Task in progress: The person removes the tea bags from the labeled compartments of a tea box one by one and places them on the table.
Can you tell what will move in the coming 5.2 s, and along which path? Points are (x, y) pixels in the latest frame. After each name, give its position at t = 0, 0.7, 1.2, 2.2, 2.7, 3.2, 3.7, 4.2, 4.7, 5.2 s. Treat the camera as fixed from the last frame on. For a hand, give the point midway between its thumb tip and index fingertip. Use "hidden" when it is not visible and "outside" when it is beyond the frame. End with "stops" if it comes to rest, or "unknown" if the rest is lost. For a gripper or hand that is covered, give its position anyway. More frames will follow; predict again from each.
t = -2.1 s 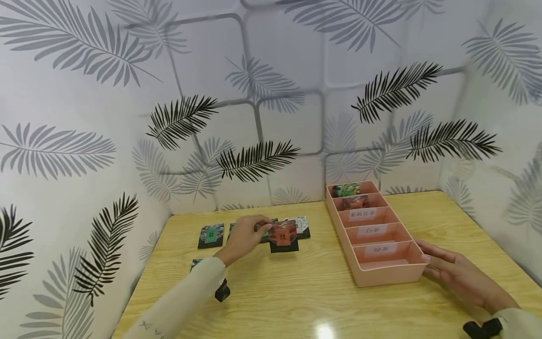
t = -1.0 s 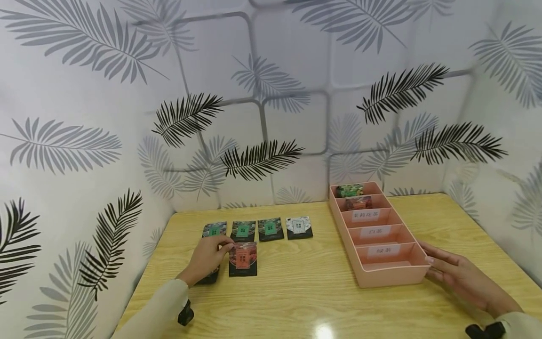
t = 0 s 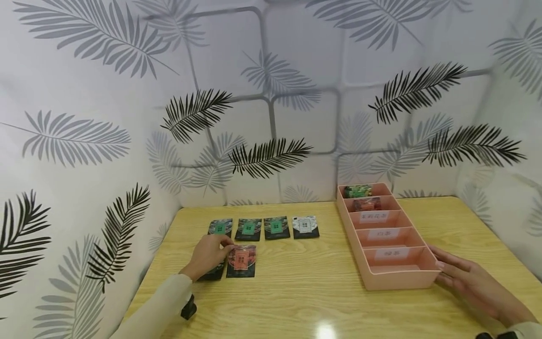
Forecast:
red and black tea bag: (367, 204) (367, 204) (367, 204) (367, 204) (367, 204) (367, 204) (367, 204) (367, 204) (373, 203) (380, 203)
left hand: (240, 241) (237, 241) (239, 236) (295, 210) (323, 201) (343, 198) (351, 201) (354, 203) (357, 202) (366, 199)

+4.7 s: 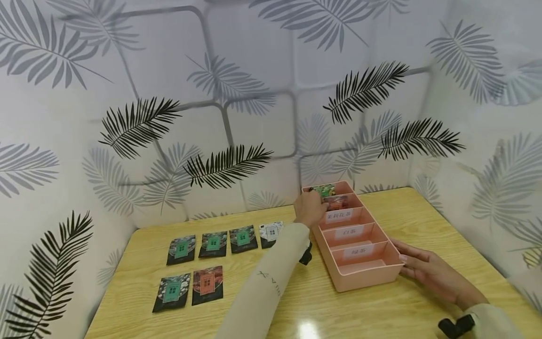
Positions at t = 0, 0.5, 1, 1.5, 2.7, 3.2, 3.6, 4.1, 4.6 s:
red and black tea bag: (336, 202) (343, 201) (345, 202) (339, 197) (313, 213) (287, 225) (274, 234) (261, 248) (249, 263)
left hand: (321, 202) (330, 199) (332, 194) (325, 186) (297, 200) (274, 211) (261, 219) (248, 230) (237, 243)

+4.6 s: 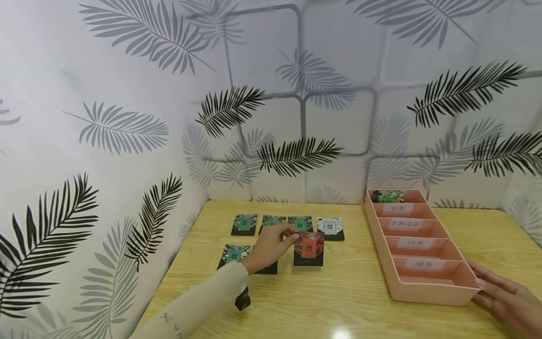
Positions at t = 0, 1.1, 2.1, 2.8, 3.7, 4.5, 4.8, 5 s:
red and black tea bag: (309, 250) (299, 260) (305, 254) stops
left hand: (298, 230) (289, 240) (289, 237) (309, 217) (353, 200) (372, 196) stops

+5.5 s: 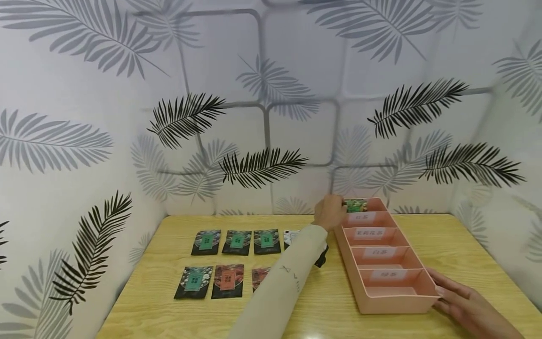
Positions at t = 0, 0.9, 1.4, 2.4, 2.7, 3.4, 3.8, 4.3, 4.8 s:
green and black tea bag: (357, 206) (357, 206) (357, 206) (353, 204) (350, 205) (340, 212) (331, 223) (315, 240) (306, 264)
left hand: (340, 206) (343, 201) (342, 203) (341, 194) (335, 193) (323, 200) (313, 208) (299, 223) (291, 242)

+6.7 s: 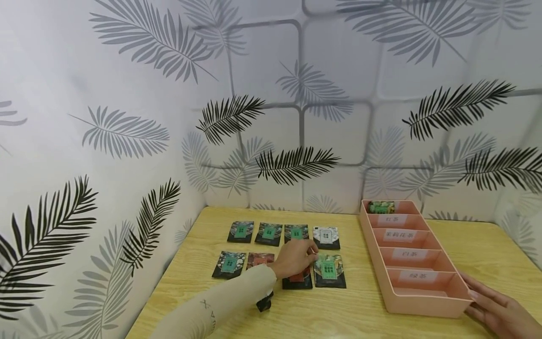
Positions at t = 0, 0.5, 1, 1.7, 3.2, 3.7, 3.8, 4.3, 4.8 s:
green and black tea bag: (381, 207) (381, 207) (381, 207) (381, 207) (394, 215) (394, 215) (395, 215) (394, 210) (390, 207)
left hand: (316, 248) (316, 246) (325, 229) (356, 212) (372, 212) (374, 214) (375, 214) (375, 205) (368, 197)
right hand: (452, 274) (452, 274) (453, 275) (460, 291) (466, 293) (466, 293) (467, 293) (464, 291) (462, 291)

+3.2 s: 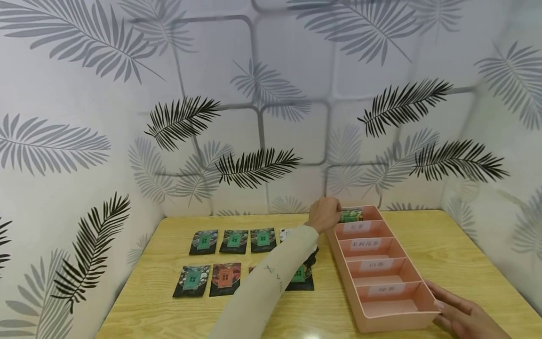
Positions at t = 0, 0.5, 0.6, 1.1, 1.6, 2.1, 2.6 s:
green and black tea bag: (351, 216) (352, 215) (352, 215) (350, 211) (345, 209) (333, 219) (302, 239)
left hand: (336, 209) (337, 211) (338, 211) (337, 202) (330, 196) (318, 202) (294, 215)

